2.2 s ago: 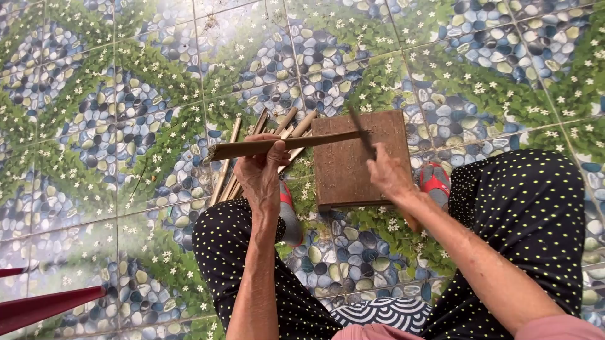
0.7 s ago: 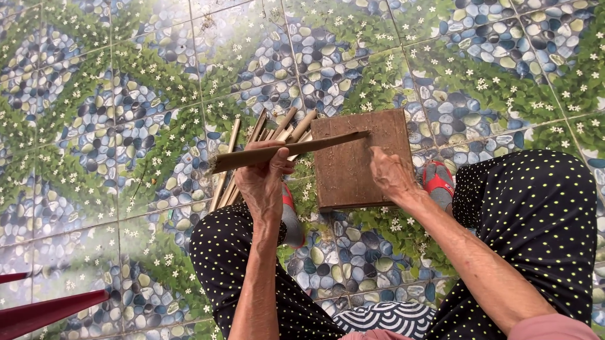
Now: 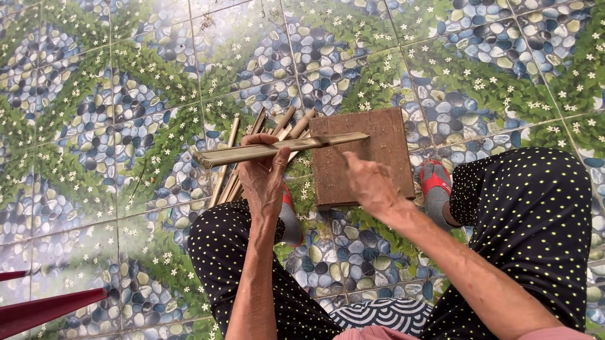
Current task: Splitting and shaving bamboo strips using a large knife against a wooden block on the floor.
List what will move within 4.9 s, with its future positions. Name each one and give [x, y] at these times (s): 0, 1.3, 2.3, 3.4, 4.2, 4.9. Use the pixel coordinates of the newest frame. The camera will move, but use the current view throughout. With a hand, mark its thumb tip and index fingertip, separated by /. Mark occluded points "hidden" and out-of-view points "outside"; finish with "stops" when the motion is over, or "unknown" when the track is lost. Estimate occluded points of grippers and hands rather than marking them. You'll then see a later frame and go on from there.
long split bamboo strip: [284, 147] [292, 154] [299, 157] [291, 154] stops
large knife with orange wooden handle: [354, 170] [351, 174] [355, 174] [371, 168] [373, 165] [384, 164]
left hand: [286, 145]/[272, 142] [300, 153]/[285, 152] [309, 154]/[294, 154] [298, 150]/[284, 149] [301, 152]/[286, 150] [303, 153]/[289, 151]
right hand: [352, 167]/[348, 165] [348, 181]/[346, 168] [358, 177]/[352, 166] [369, 172]/[363, 164] [360, 165]/[365, 169] [377, 165]/[374, 154]

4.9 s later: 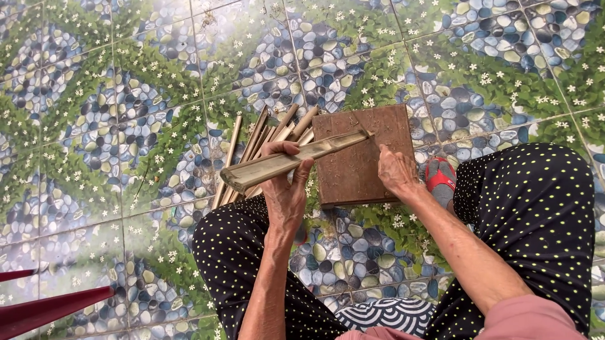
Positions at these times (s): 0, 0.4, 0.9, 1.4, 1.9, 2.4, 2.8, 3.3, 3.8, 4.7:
large knife with orange wooden handle: [389, 162] [390, 159] [389, 165] [374, 165] [367, 164] [395, 162] [389, 160] [352, 167] [353, 168] [362, 167]
left hand: [308, 153]/[293, 151] [304, 152]/[290, 150] [296, 143]/[287, 149] [302, 146]/[296, 143] [302, 147]/[298, 142] [305, 150]/[301, 143] [301, 146]/[297, 139] [302, 148]/[297, 139] [309, 150]/[303, 142] [314, 152]/[308, 145]
right hand: [382, 163]/[379, 153] [382, 161]/[385, 132] [374, 157]/[379, 153] [367, 164]/[362, 155] [365, 171]/[355, 150] [390, 165]/[387, 160] [374, 150]/[377, 141] [346, 165]/[344, 156] [349, 173]/[342, 167] [358, 162]/[351, 159]

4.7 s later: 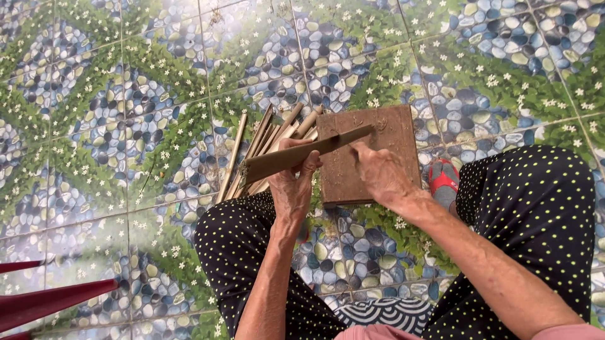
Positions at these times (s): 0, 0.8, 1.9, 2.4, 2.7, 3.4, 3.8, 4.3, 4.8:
long split bamboo strip: [308, 151] [309, 151] [307, 153] [303, 149] [301, 150] [305, 150] [319, 162] [319, 159] [314, 156]
large knife with orange wooden handle: [365, 166] [368, 166] [394, 159] [396, 159] [381, 160] [370, 168] [372, 174] [380, 170] [373, 168]
left hand: [317, 149]/[311, 142] [316, 149]/[312, 143] [317, 151]/[313, 144] [309, 147]/[306, 141] [309, 148]/[304, 142] [314, 152]/[310, 147] [330, 157]/[328, 155] [331, 157]/[328, 153] [323, 155]/[321, 151]
right hand: [361, 160]/[354, 157] [365, 168]/[360, 166] [385, 157]/[386, 156] [382, 150]/[382, 136] [369, 151]/[369, 145] [364, 163]/[357, 166] [368, 168]/[362, 160] [375, 159]/[372, 162] [370, 164]/[362, 158]

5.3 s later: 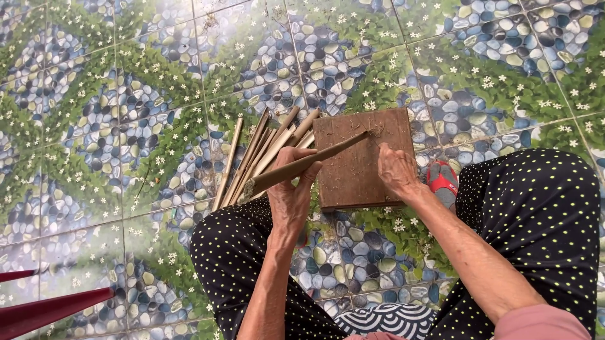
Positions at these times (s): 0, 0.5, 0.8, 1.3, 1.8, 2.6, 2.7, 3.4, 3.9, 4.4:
long split bamboo strip: [308, 161] [301, 156] [293, 156] [296, 159] [296, 159] [299, 160] stops
large knife with orange wooden handle: [390, 162] [387, 159] [381, 168] [377, 168] [365, 170] [359, 168] [372, 167] [392, 161] [375, 164] [376, 165]
left hand: [319, 161]/[316, 157] [306, 154]/[305, 150] [304, 152]/[297, 141] [307, 154]/[300, 143] [308, 156]/[302, 144] [312, 158]/[306, 148] [312, 158]/[304, 148] [311, 159]/[305, 148] [310, 159]/[305, 150] [314, 163]/[312, 156]
right hand: [382, 162]/[380, 157] [376, 155]/[377, 142] [367, 163]/[366, 156] [371, 181]/[372, 177] [364, 170]/[354, 159] [361, 169]/[350, 159] [372, 166]/[365, 157] [380, 158]/[382, 152] [369, 158]/[362, 145] [369, 157]/[365, 151]

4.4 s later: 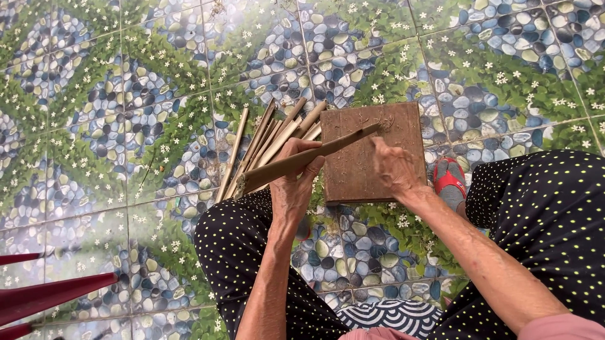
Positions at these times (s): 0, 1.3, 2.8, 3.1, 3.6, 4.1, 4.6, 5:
long split bamboo strip: [310, 156] [308, 155] [300, 151] [300, 151] [299, 150] [299, 150] [294, 149] [295, 147]
large knife with orange wooden handle: [385, 160] [403, 161] [393, 168] [389, 171] [373, 176] [376, 179] [393, 177] [374, 176]
left hand: [323, 155]/[321, 148] [323, 154]/[317, 147] [317, 148]/[311, 140] [315, 148]/[309, 141] [312, 143]/[307, 137] [314, 144]/[307, 139] [305, 146]/[294, 132] [302, 142]/[291, 132]
right hand: [378, 151]/[374, 145] [398, 157]/[396, 155] [384, 146]/[385, 151] [377, 149]/[383, 158] [356, 153]/[364, 166] [362, 155]/[370, 168] [384, 158]/[387, 165] [364, 154]/[367, 167]

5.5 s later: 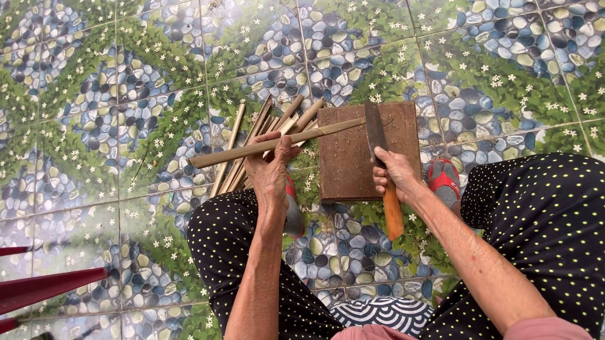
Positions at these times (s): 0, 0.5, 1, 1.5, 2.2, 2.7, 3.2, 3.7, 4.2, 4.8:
long split bamboo strip: [280, 143] [282, 140] [285, 145] [391, 179] [430, 130] [304, 109] [347, 125] [391, 134] [395, 135] [397, 134]
large knife with orange wooden handle: [383, 168] [357, 174] [355, 161] [397, 164] [397, 147] [377, 169] [349, 167] stops
left hand: [288, 131]/[278, 133] [283, 130]/[275, 132] [295, 132]/[283, 129] [388, 183]/[386, 145] [353, 168]/[353, 132] [325, 133]/[331, 129] [342, 147]/[341, 151] [371, 169]/[371, 151] [375, 167]/[377, 156] [376, 171]/[380, 158]
right hand: [375, 148]/[373, 159] [347, 154]/[350, 171] [348, 162]/[344, 137] [375, 156]/[374, 122] [387, 134]/[388, 148] [360, 168]/[365, 146] [410, 117]/[411, 118] outside outside outside

